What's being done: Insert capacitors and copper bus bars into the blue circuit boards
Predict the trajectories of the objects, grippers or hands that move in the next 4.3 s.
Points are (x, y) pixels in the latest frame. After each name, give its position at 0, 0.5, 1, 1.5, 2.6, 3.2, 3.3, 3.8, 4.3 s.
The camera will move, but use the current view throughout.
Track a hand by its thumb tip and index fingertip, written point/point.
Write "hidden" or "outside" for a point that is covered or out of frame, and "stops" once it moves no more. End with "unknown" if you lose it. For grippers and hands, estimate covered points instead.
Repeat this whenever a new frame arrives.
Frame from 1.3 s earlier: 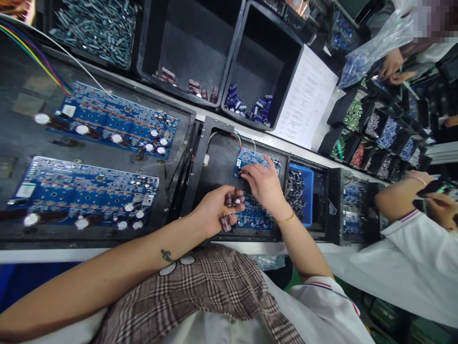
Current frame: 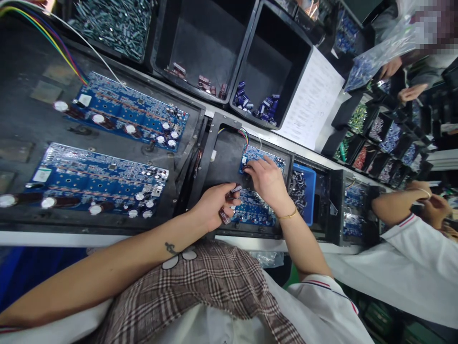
handful of brown capacitors: (229, 204) (228, 204) (228, 205) (239, 269) (239, 253) (239, 256) (244, 257) (240, 249) hidden
left hand: (237, 186)/(237, 191) (236, 185)/(237, 192) (237, 186)/(238, 190) (257, 259)/(260, 261) (251, 237)/(254, 248) (247, 243)/(253, 250) (247, 252)/(253, 254) (241, 242)/(245, 253) (238, 254)/(243, 260)
right hand: (248, 169)/(245, 168) (247, 170)/(245, 169) (244, 178)/(241, 168) (269, 226)/(262, 221) (267, 229)/(259, 221) (256, 228)/(250, 222) (255, 225)/(249, 219) (253, 233)/(242, 221) (242, 227)/(236, 221)

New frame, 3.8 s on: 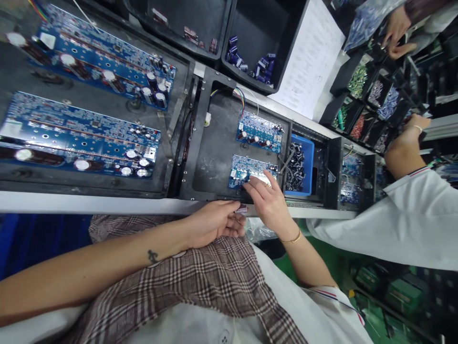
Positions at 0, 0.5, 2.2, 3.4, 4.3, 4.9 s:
handful of dark blue capacitors: hidden hidden (266, 68) (262, 78) (277, 165) (270, 168)
left hand: (241, 204)/(245, 213) (239, 213)/(244, 219) (269, 82)/(265, 79) (261, 83)/(259, 79) (292, 152)/(289, 158) (281, 157)/(282, 157)
right hand: (253, 196)/(241, 186) (242, 189)/(235, 185) (282, 98)/(273, 80) (280, 135)/(277, 136) (292, 158)/(288, 148) (284, 146)/(276, 145)

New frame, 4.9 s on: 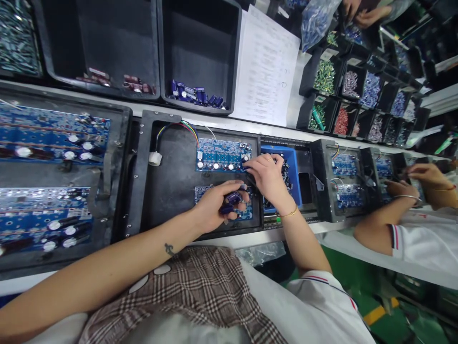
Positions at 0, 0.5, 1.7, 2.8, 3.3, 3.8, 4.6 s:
handful of dark blue capacitors: (232, 201) (234, 196) (232, 195) (227, 207) (234, 260) (233, 245) (235, 243)
left hand: (242, 186)/(244, 185) (242, 177)/(244, 184) (238, 177)/(243, 185) (235, 195)/(240, 191) (247, 238)/(252, 241) (239, 225)/(239, 246) (238, 229)/(243, 248)
right hand: (251, 168)/(243, 168) (248, 179)/(244, 172) (253, 165)/(250, 162) (254, 171)/(249, 172) (254, 211)/(245, 207) (248, 224)/(241, 209) (249, 225)/(245, 215)

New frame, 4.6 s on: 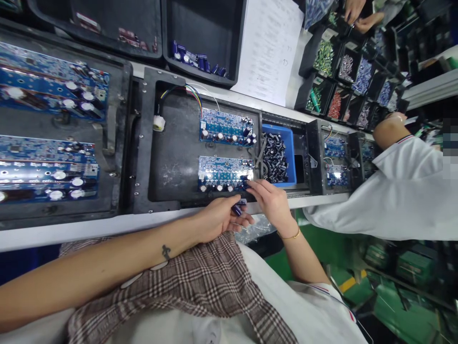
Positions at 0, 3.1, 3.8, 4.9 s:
bunch of copper bus bars: hidden hidden (196, 162) (206, 153)
right hand: (251, 192)/(247, 184) (256, 193)/(252, 187) (227, 165)/(212, 158) (239, 122)/(230, 120)

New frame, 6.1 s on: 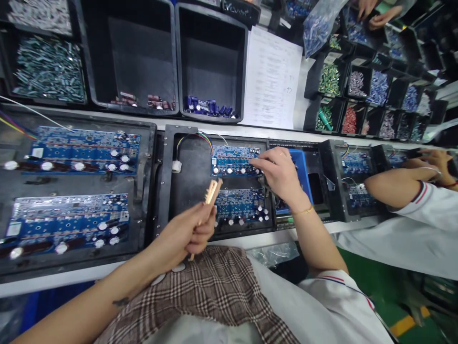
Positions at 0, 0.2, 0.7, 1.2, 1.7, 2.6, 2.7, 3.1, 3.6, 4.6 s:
black tray with two blue circuit boards: (355, 179) (355, 179) (355, 179) (355, 179) (355, 179) (355, 179) (355, 179) hidden hidden (316, 190)
bunch of copper bus bars: (209, 201) (216, 216) (203, 187) (205, 199) (212, 199) (199, 200) (207, 202) (209, 211) (202, 202) (190, 188)
left hand: (216, 205)/(218, 218) (225, 218)/(220, 231) (207, 194)/(206, 200) (216, 210)/(213, 210) (212, 209)/(208, 215) (203, 212)/(200, 215) (204, 215)/(200, 216) (197, 232)/(202, 217) (190, 225)/(197, 221) (169, 204)/(181, 192)
right hand: (259, 166)/(245, 167) (250, 162)/(239, 164) (246, 165)/(236, 168) (250, 208)/(236, 209) (251, 204)/(239, 202) (250, 214)/(239, 214) (250, 213)/(239, 214) unknown

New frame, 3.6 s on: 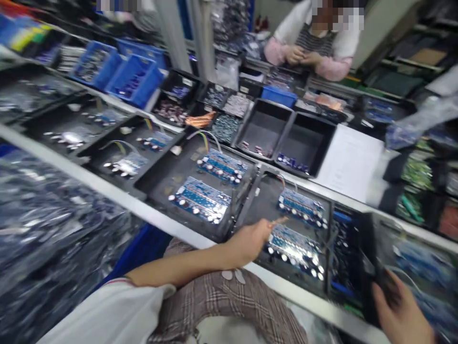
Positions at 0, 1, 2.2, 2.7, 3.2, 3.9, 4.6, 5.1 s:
black tray with two blue circuit boards: (285, 227) (286, 219) (210, 177) (211, 175) stops
black tray with two blue circuit boards: hidden (402, 276) (402, 276) (402, 276) (385, 265) (283, 217) (280, 216) (255, 205)
bunch of copper bus bars: (278, 223) (269, 209) (178, 149) (229, 197) (283, 249) (270, 245) (277, 254) (241, 239)
left hand: (264, 236)/(267, 237) (255, 213)/(261, 209) (169, 159)/(166, 149) unknown

